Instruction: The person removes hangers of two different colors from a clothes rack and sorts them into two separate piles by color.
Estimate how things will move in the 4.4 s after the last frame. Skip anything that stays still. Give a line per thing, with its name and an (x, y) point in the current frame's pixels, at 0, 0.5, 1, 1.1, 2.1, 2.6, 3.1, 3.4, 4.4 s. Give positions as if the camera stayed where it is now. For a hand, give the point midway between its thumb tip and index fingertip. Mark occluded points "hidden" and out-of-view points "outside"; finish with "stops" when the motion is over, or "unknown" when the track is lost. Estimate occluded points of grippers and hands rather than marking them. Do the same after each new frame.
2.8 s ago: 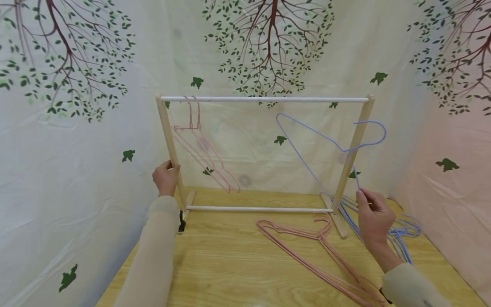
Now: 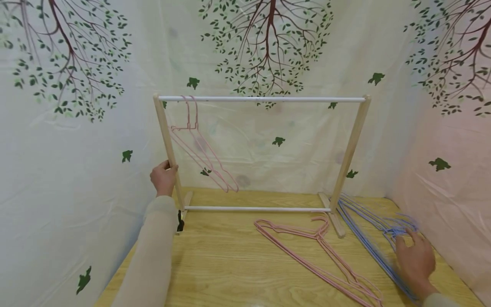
pink wire hanger: (203, 146) (203, 146) (203, 146) (203, 146) (206, 145) (211, 141) (232, 139) (245, 139) (293, 150)
right hand: (405, 233) (360, 204) (292, 168) (277, 162) (219, 159) (226, 155) (252, 157) (267, 160) (318, 182)

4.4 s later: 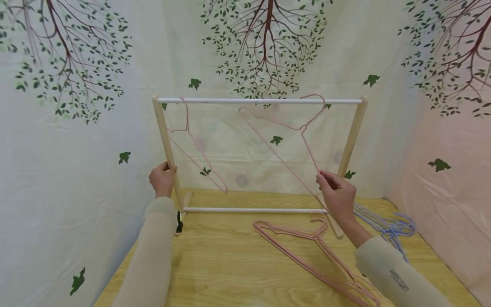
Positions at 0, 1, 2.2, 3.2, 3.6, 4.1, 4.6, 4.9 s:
pink wire hanger: (295, 144) (318, 172) (320, 221) (328, 229) stops
right hand: (319, 174) (336, 202) (336, 245) (339, 242) (325, 221) (279, 190) (239, 167) (223, 163)

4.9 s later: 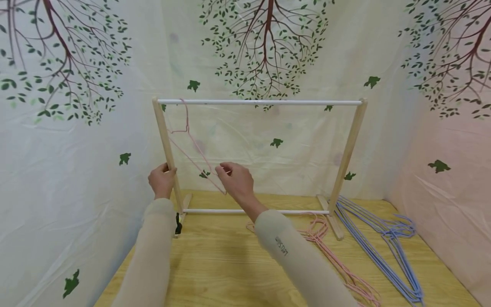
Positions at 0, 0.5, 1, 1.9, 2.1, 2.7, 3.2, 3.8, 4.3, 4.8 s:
pink wire hanger: (193, 150) (194, 149) (193, 149) (223, 134) (236, 129) (273, 131) (290, 154) (295, 189) (300, 219) (304, 232)
right hand: (219, 166) (212, 167) (216, 164) (246, 155) (261, 152) (300, 161) (321, 184) (333, 218) (338, 245) (342, 256)

